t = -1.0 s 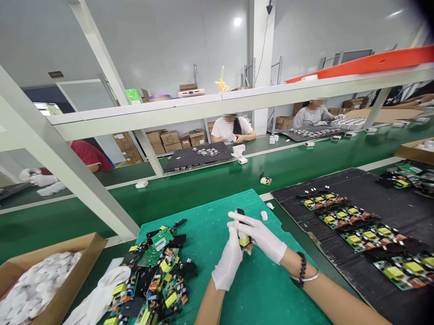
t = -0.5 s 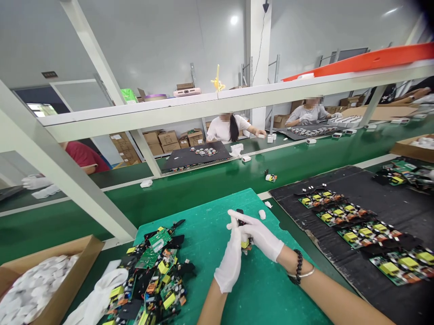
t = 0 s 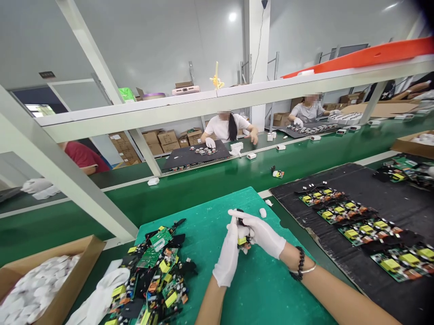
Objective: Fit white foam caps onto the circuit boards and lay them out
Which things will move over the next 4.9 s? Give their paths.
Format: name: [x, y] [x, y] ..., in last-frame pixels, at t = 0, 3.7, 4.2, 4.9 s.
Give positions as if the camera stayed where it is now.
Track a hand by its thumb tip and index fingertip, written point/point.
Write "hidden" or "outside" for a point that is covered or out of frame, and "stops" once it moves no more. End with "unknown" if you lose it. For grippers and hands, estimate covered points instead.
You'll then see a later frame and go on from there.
circuit board with yellow parts and black flap: [243, 237] hidden hidden [271, 174]
left hand: [236, 222]/[242, 215] [221, 225]/[213, 211] [246, 240]/[232, 223] [243, 239]/[233, 222]

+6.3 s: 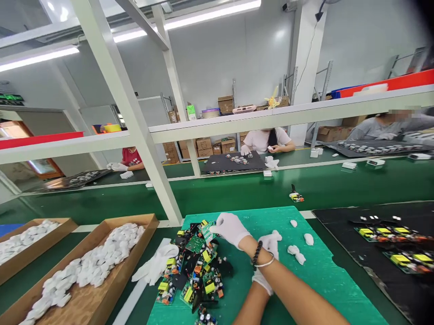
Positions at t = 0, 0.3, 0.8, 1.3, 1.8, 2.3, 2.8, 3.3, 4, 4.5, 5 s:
circuit board with yellow parts and black flap: [207, 232] [256, 233] [248, 235] [259, 238] [264, 245] [273, 248] [276, 251] [277, 251] [278, 254] [277, 255] [278, 258]
white foam cap: [294, 223] [294, 223] [300, 224] [305, 225] [270, 239] [272, 249] [275, 250] stops
left hand: [275, 236]/[275, 229] [252, 225]/[269, 224] [245, 222]/[254, 223] [254, 223]/[270, 227] [263, 229]/[272, 234] [271, 230]/[279, 230] [269, 230]/[281, 230] [271, 228]/[284, 232] [272, 230]/[286, 238] [271, 229]/[290, 246] [276, 231]/[295, 243]
right hand: [214, 229]/[219, 229] [263, 229]/[264, 230] [305, 236]/[299, 216] [306, 226]/[304, 220] [273, 250]/[269, 244] [277, 258]/[265, 228] [272, 251]/[263, 237] [274, 242]/[268, 230] [279, 243]/[268, 233] [276, 243]/[269, 239] [275, 240]/[268, 239]

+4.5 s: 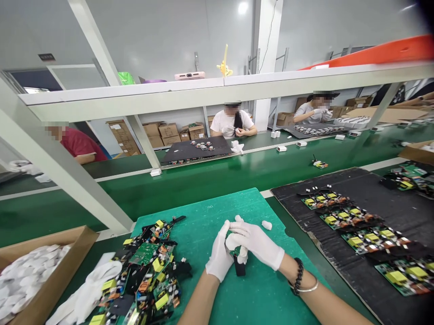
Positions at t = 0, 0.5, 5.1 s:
left hand: [229, 221]/[247, 235] [234, 222]/[252, 231] [227, 219]/[240, 218]
right hand: [233, 237]/[226, 233] [232, 233]/[227, 231] [232, 239]/[226, 220]

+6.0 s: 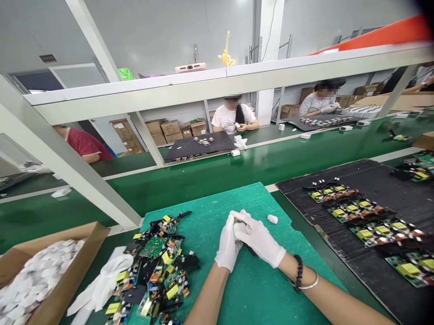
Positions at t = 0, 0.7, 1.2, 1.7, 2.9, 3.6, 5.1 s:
circuit board with yellow parts and black flap: [239, 236] [240, 237] [236, 226] [234, 220] [231, 222] [239, 224] [237, 224]
white foam cap: [273, 218] [273, 218] hidden hidden hidden hidden [258, 224]
left hand: [233, 213]/[244, 211] [232, 214]/[244, 211] [229, 214]/[241, 208] [233, 220]/[233, 206] [229, 219]/[231, 208] [234, 226]/[238, 211] [227, 216]/[233, 206]
right hand: [240, 233]/[232, 214] [237, 233]/[231, 213] [258, 212]/[253, 198] [289, 239]/[276, 231] [291, 283]/[278, 271] [264, 210]/[261, 203] [249, 226]/[247, 225]

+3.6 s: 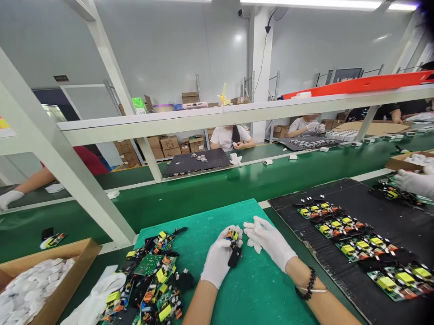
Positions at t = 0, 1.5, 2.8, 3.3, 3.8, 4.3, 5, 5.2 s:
circuit board with yellow parts and black flap: [233, 239] [231, 240] [229, 241] [230, 239] [230, 240] [229, 246] [233, 251] [233, 249]
white foam cap: hidden [250, 239] [250, 240] [250, 240] [250, 239] [246, 238] [243, 250] hidden
left hand: [229, 242]/[232, 226] [223, 232]/[228, 222] [223, 231]/[237, 224] unknown
right hand: [256, 225]/[254, 219] [243, 241]/[241, 240] [241, 240]/[239, 240] [240, 240]/[238, 238] [240, 243]/[239, 230] [241, 248]/[239, 220] [238, 263]/[231, 236] [240, 248]/[232, 233]

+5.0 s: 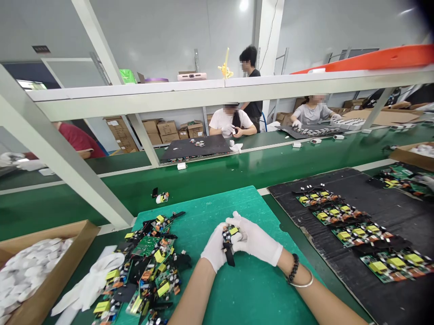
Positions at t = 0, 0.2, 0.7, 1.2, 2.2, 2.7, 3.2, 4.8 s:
white foam cap: [241, 234] hidden hidden hidden [242, 235] [238, 237] [234, 240] [231, 242]
right hand: [235, 246]/[229, 220] [238, 232]/[230, 218] [234, 237]/[229, 219] [234, 248]/[228, 219] [235, 241]/[228, 219] [235, 241]/[229, 221] [237, 235]/[227, 223] [232, 241]/[230, 216]

